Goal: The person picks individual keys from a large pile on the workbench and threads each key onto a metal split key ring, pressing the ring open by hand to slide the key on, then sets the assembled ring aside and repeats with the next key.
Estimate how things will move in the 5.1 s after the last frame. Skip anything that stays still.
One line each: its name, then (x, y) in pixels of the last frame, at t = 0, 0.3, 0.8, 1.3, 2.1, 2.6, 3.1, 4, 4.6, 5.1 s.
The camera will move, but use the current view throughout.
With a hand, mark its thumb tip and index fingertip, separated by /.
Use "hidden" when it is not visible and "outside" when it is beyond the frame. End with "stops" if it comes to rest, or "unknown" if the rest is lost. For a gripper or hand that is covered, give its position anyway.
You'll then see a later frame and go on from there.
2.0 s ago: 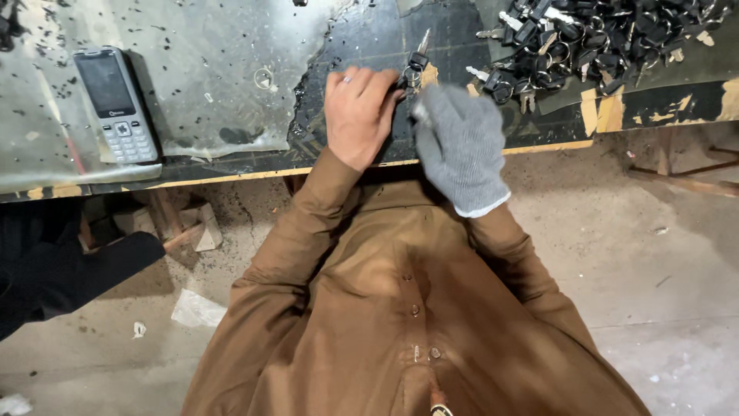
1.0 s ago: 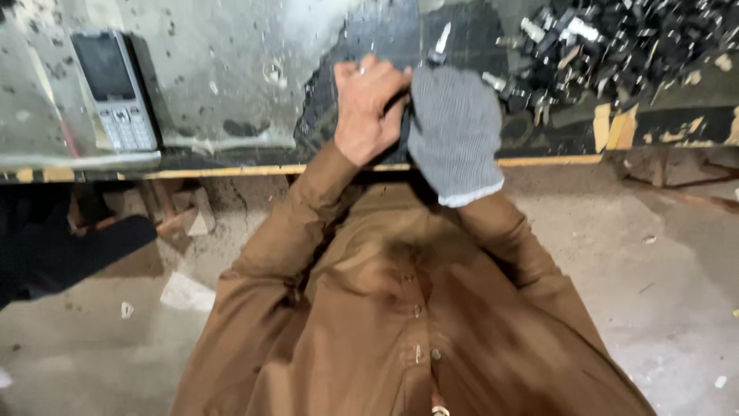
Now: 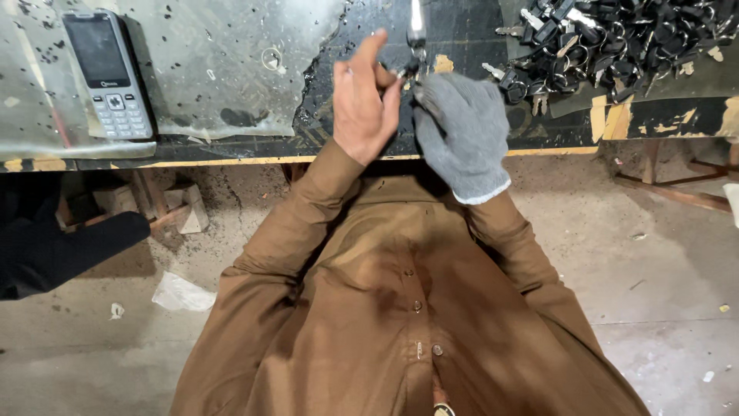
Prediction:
small hand tool with tape-wrapped handle: (424, 99) hidden hidden hidden hidden (523, 135) (522, 132) (463, 102) (455, 105) (448, 108)
black-headed keys on a ring: (415, 53) (417, 48) (390, 65) (386, 63) (391, 75) hidden hidden hidden hidden hidden
black-headed keys on a ring: hidden hidden hidden hidden hidden hidden hidden (439, 61) (431, 57) (422, 53)
left hand: (392, 81)/(380, 34) (392, 88)/(391, 50) (377, 97)/(368, 59) (378, 116)/(373, 77) (389, 124)/(386, 90) (459, 72)/(498, 35) unknown
right hand: (421, 113)/(423, 87) (411, 91)/(410, 67) (400, 111)/(398, 89) (391, 106)/(384, 81) (409, 119)/(409, 97) (527, 125)/(546, 77) (506, 142)/(539, 85) (452, 104)/(480, 61) (428, 93)/(433, 71) (421, 87)/(431, 58)

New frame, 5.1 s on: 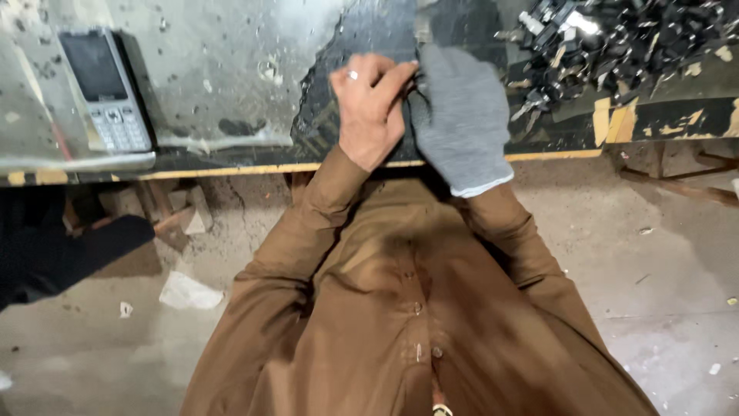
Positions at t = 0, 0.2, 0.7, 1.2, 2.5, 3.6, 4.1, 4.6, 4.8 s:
small hand tool with tape-wrapped handle: (447, 113) (445, 115) (478, 130) (481, 94) hidden hidden (499, 122) (492, 127) (458, 142)
black-headed keys on a ring: (420, 58) (421, 86) hidden hidden (407, 64) (392, 80) hidden hidden hidden
black-headed keys on a ring: hidden hidden hidden hidden hidden hidden hidden (440, 10) (434, 140)
left hand: (400, 92)/(414, 71) (394, 108)/(407, 90) (355, 114)/(367, 95) (408, 127)/(415, 109) (390, 97)/(397, 85) (380, 113)/(376, 79) (357, 8)/outside (448, 0)/outside (422, 141)/(431, 128)
right hand: (419, 93)/(429, 63) (428, 118)/(447, 91) (438, 143)/(469, 87) (441, 94)/(476, 50) (405, 105)/(408, 87) (400, 130)/(397, 108) (480, 139)/(520, 74) (460, 140)/(492, 97) (423, 155)/(450, 114)

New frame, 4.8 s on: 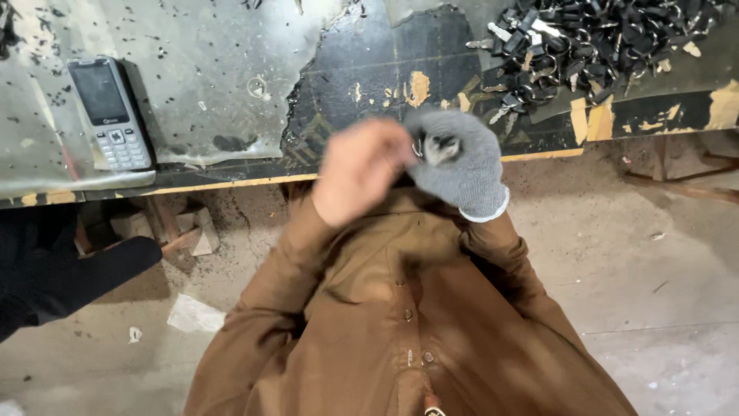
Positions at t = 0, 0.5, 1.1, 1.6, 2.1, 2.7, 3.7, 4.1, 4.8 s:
small hand tool with tape-wrapped handle: (440, 147) (417, 126) (415, 111) (407, 112) (399, 113) hidden (477, 128) (462, 139) (416, 118)
black-headed keys on a ring: (415, 146) (404, 82) (398, 78) (399, 70) (392, 77) (371, 76) hidden hidden hidden
left hand: (404, 147)/(411, 134) (395, 101)/(394, 84) (383, 105)/(376, 82) (385, 106)/(387, 96) (375, 102)/(358, 62) (359, 103)/(355, 75) unknown
right hand: (407, 161)/(429, 121) (418, 128)/(421, 102) (408, 114)/(410, 87) (396, 108)/(397, 98) (401, 126)/(401, 101) (390, 132)/(387, 110) (457, 149)/(490, 91) (428, 152)/(459, 115) (410, 126)/(414, 91)

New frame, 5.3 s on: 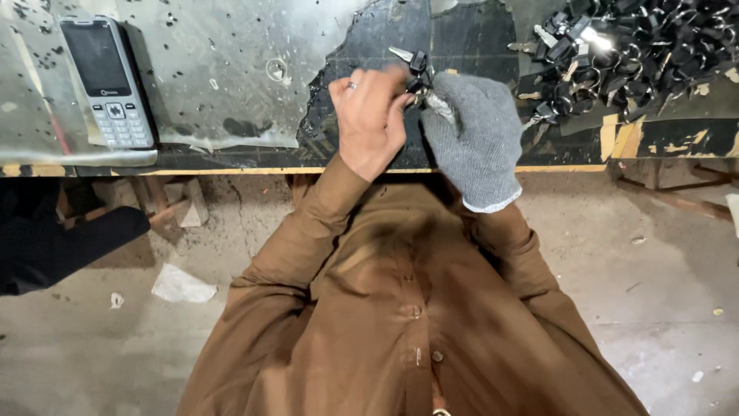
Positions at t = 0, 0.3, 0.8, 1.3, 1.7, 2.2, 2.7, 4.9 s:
small hand tool with tape-wrapped handle: (439, 106) (434, 105) (427, 102) (447, 131) (479, 113) (438, 110) hidden (504, 136)
black-headed keys on a ring: (417, 74) (412, 69) (424, 66) (416, 130) (416, 101) (415, 70) (414, 63) hidden
left hand: (402, 99)/(409, 80) (406, 103)/(419, 86) (400, 96)/(410, 83) (398, 129)/(410, 100) (417, 144)/(419, 127) (397, 97)/(402, 85) (396, 101)/(404, 91) (435, 28)/outside
right hand: (429, 110)/(437, 79) (427, 106)/(427, 75) (425, 106)/(425, 77) (425, 131)/(452, 77) (439, 114)/(470, 66) (428, 116)/(437, 83) (417, 109)/(415, 83) (467, 146)/(516, 97)

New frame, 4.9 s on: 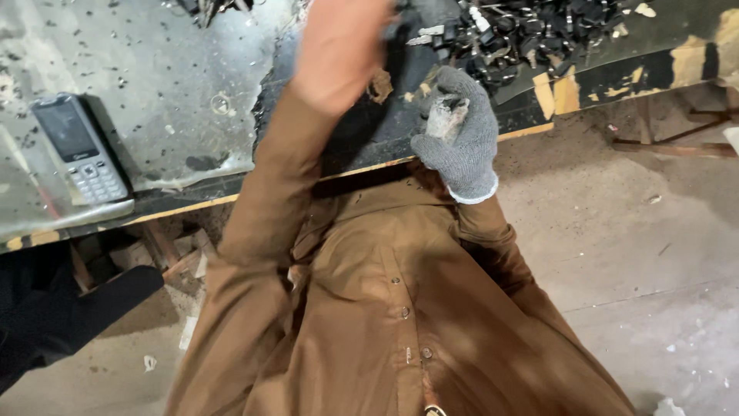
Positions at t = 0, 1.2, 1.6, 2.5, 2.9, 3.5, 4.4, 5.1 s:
small hand tool with tape-wrapped handle: (445, 118) (374, 116) (380, 121) (394, 134) (416, 86) (361, 101) hidden hidden
black-headed keys on a ring: hidden (346, 79) (342, 79) (367, 133) (360, 107) (353, 76) (357, 60) (345, 64)
left hand: (348, 36)/outside (340, 102)/(330, 93) (328, 116)/(335, 103) (361, 144)/(353, 112) (361, 132)/(366, 112) (334, 104)/(340, 90) (341, 97)/(340, 85) (341, 103)/(319, 66)
right hand: (413, 135)/(445, 80) (368, 125)/(370, 93) (347, 115)/(337, 88) (365, 148)/(384, 86) (384, 93)/(398, 48) (359, 110)/(351, 81) (348, 95)/(350, 85) (351, 110)/(340, 80)

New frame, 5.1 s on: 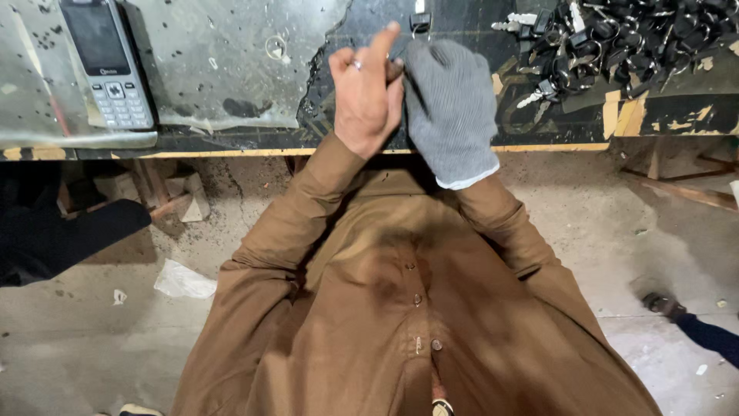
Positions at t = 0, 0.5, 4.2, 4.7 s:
small hand tool with tape-wrapped handle: hidden hidden (557, 110) (477, 161)
black-headed keys on a ring: (416, 32) (389, 35) hidden hidden
black-headed keys on a ring: hidden hidden (511, 17) (447, 64)
left hand: (397, 74)/(392, 28) (359, 66)/(363, 34) (491, 43)/(519, 12) (418, 102)/(439, 85)
right hand: (412, 85)/(412, 49) (401, 106)/(398, 79) (515, 104)/(572, 84) (442, 156)/(475, 138)

